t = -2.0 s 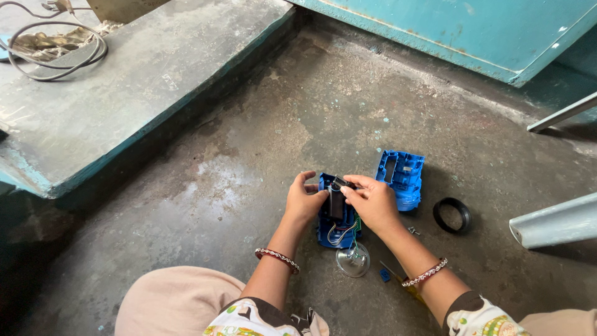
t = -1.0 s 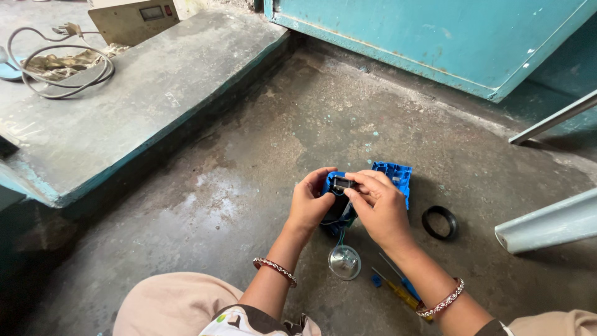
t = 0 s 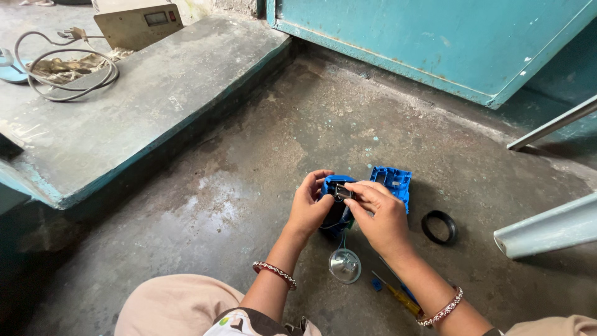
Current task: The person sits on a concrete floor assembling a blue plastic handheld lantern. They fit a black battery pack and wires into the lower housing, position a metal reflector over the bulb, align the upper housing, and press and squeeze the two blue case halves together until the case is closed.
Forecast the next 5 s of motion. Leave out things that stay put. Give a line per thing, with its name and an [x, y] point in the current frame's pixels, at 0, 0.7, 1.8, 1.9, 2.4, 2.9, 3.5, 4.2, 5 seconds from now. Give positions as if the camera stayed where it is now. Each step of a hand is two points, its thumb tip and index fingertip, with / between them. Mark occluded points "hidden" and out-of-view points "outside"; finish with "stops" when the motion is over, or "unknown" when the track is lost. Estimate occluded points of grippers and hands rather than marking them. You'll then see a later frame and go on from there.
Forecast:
blue lantern housing half with black battery and wires: [336, 209] [336, 208] [336, 204] [335, 205] [325, 209] [328, 210] [330, 212] [330, 223] [330, 226]
left hand: [331, 196]/[331, 173] [331, 197]/[331, 174] [328, 194]/[325, 170] [326, 192]/[323, 169] [310, 194]/[303, 177] [316, 195]/[309, 175] [319, 197]/[308, 176] [320, 199]/[316, 188] [318, 193]/[315, 188]

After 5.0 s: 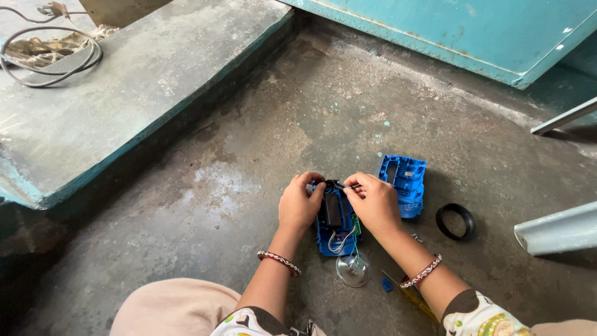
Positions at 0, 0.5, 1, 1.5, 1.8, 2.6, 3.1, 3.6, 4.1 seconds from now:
small black plug piece with metal pins: [347, 186] [356, 174] [339, 182] stops
right hand: [346, 188]/[347, 182] [349, 176]/[350, 171] [338, 182]/[339, 176] [335, 192]/[337, 182] [342, 191]/[338, 180] stops

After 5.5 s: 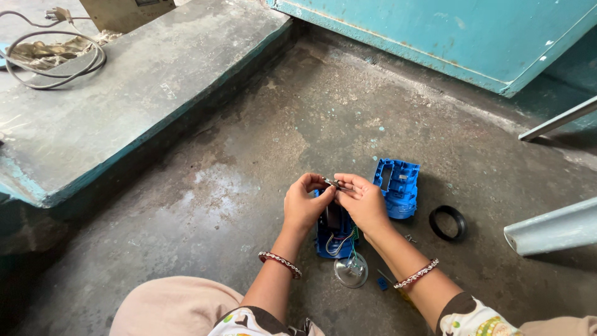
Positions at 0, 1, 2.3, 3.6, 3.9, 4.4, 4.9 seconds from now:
left hand: [332, 189]/[322, 182] [326, 179]/[322, 181] [327, 190]/[330, 179] [302, 181]/[299, 178] [316, 189]/[311, 188] [326, 197]/[316, 187] [325, 195]/[316, 187]

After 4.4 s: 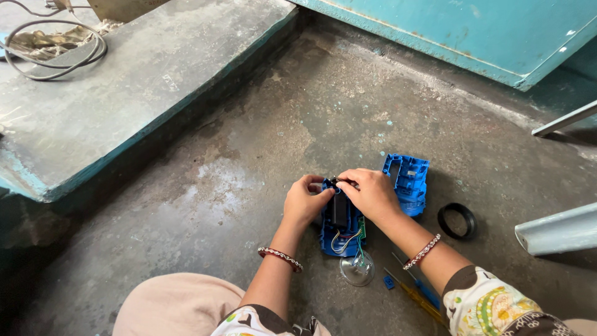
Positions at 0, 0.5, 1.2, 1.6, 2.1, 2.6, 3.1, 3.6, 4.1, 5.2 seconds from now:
blue lantern housing half with black battery and wires: [340, 219] [339, 220] [340, 219] [339, 219] [341, 218] [352, 221] [363, 221] stops
round metal reflector: [357, 268] [357, 268] [357, 268] [357, 268] [359, 269] [362, 274] [368, 277] stops
small black plug piece with metal pins: [342, 182] [341, 183] [339, 182] [338, 183] [346, 182] [362, 185] [370, 188] [374, 189] [376, 188] [371, 188]
left hand: [331, 192]/[321, 181] [331, 190]/[321, 181] [330, 190]/[321, 181] [327, 191]/[319, 182] [337, 190]/[333, 178] [353, 189]/[347, 165] [365, 191]/[352, 160] [365, 192]/[362, 175] [363, 192]/[359, 175] [366, 194]/[365, 180]
right hand: [339, 183]/[340, 176] [335, 184]/[336, 178] [335, 183]/[334, 177] [334, 184]/[335, 180] [345, 183]/[349, 177] [362, 189]/[364, 181] [368, 197]/[373, 190] [369, 195]/[378, 172] [375, 198]/[378, 180] [375, 200]/[379, 185]

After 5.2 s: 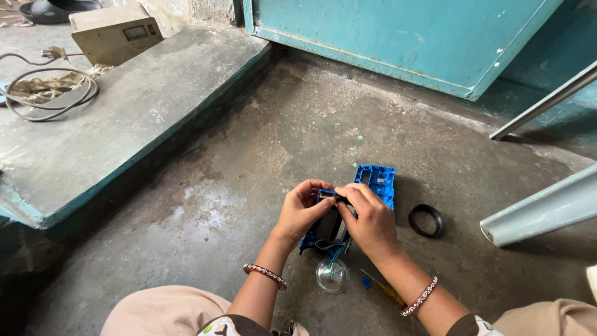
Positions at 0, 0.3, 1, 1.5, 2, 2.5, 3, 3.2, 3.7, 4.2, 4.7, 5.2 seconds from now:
blue lantern housing half with black battery and wires: [326, 224] [327, 226] [326, 227] [325, 226] [326, 225] [325, 224] [321, 221] [319, 217] [310, 205] [311, 208] [310, 210] [311, 213]
round metal reflector: [333, 275] [333, 277] [331, 277] [330, 278] [331, 278] [331, 278] [331, 275] [331, 271] [332, 256] [332, 257] [338, 253] [344, 247]
small black plug piece with metal pins: [333, 194] [333, 194] [331, 194] [330, 195] [330, 193] [329, 190] [322, 186] [323, 185] hidden hidden hidden hidden
left hand: [332, 200]/[331, 188] [332, 200]/[332, 189] [330, 199]/[330, 187] [328, 202]/[328, 190] [326, 199]/[331, 187] [326, 197]/[324, 180] [315, 190]/[314, 179] [312, 188]/[309, 177] [292, 180]/[286, 173] [294, 184]/[287, 177] [285, 189]/[283, 187] [286, 194]/[282, 194]
right hand: [338, 204]/[339, 190] [339, 203]/[340, 188] [337, 202]/[338, 188] [335, 201]/[335, 186] [338, 200]/[338, 186] [333, 197]/[333, 182] [323, 192]/[326, 178] [328, 193]/[340, 169] [333, 198]/[332, 191] [327, 204]/[330, 191] [334, 199]/[335, 190] [333, 206]/[339, 192]

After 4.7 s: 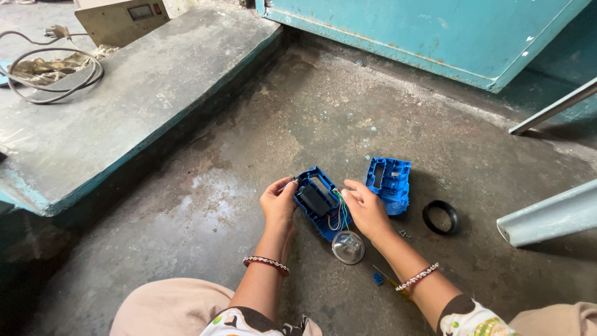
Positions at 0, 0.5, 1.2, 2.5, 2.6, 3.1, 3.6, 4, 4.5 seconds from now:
round metal reflector: [348, 247] [355, 242] [354, 235] [357, 229] [358, 227] [358, 215] [355, 216] stops
left hand: [294, 181]/[292, 179] [295, 186]/[291, 185] [288, 190]/[281, 190] [289, 193]/[281, 190] [289, 193]/[281, 190] [290, 191]/[281, 189] [296, 189]/[280, 182] [324, 192]/[317, 183] [336, 217]/[333, 207]
right hand: [345, 193]/[346, 183] [344, 200]/[351, 186] [343, 219]/[363, 193] [353, 230]/[360, 216] [353, 227]/[362, 214] [349, 219]/[362, 198] [349, 213]/[348, 194] [357, 214]/[353, 180] [357, 210]/[365, 177]

